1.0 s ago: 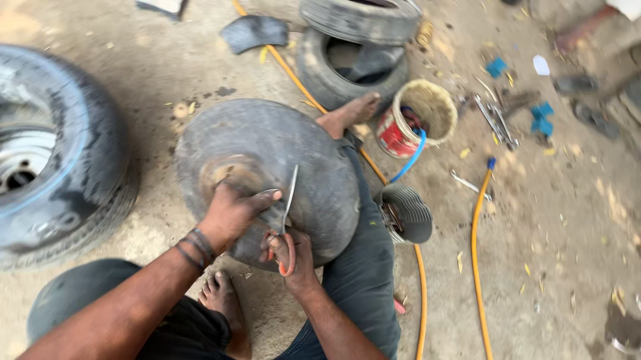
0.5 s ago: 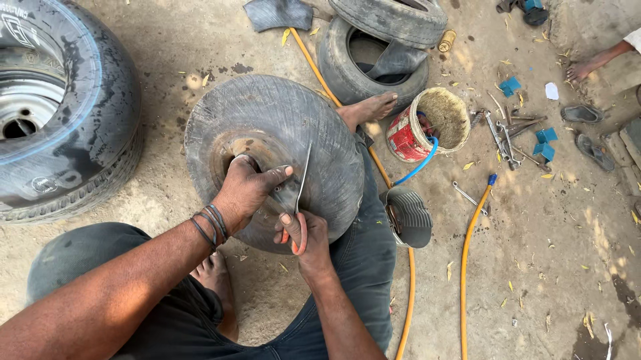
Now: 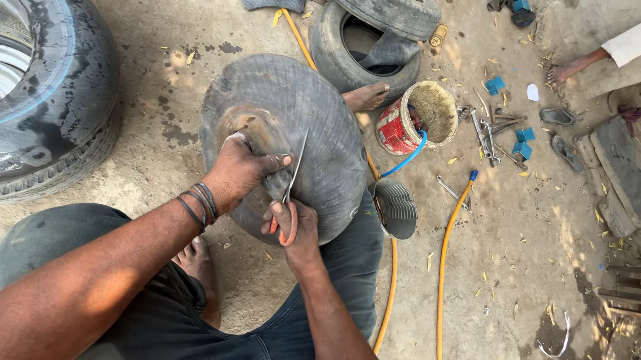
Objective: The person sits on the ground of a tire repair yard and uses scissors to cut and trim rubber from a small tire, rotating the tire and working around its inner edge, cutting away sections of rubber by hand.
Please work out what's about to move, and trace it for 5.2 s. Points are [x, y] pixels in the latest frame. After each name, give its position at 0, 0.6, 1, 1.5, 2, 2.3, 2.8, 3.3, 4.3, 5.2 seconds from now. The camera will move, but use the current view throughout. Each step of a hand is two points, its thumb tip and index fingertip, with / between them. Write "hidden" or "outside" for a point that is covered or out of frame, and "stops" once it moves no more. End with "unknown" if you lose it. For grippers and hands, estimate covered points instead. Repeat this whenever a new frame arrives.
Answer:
orange-handled scissors: [288, 195] [295, 189] [296, 184] [293, 194] [297, 186] [298, 184] [292, 195] [288, 198] [293, 192] [289, 199]
left hand: [287, 158]/[277, 144] [290, 162]/[282, 144] [287, 155]/[279, 141] [292, 163]/[280, 148] [291, 165]/[282, 152] [291, 166]/[282, 153] [292, 161]/[279, 145] [286, 166]/[274, 149] [286, 159]/[281, 141] [288, 175]/[272, 165]
right hand: [277, 200]/[269, 211] [281, 196]/[277, 210] [280, 199]/[279, 213] [282, 202]/[276, 217] [285, 197]/[280, 216] [289, 193]/[282, 213] [283, 206]/[270, 218] [277, 207]/[273, 220] stops

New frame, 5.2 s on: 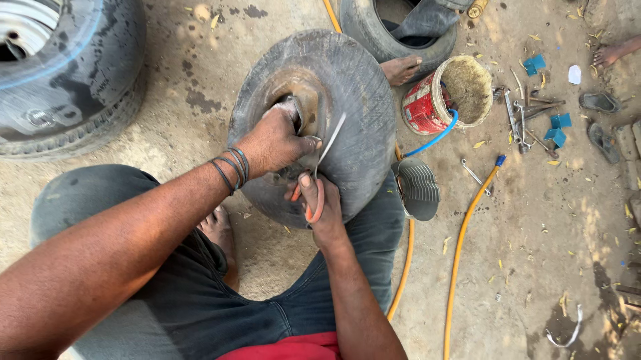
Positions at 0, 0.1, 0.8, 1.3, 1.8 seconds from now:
left hand: [316, 146]/[299, 136] [314, 145]/[299, 133] [316, 133]/[312, 118] [316, 141]/[306, 110] [319, 140]/[310, 111]

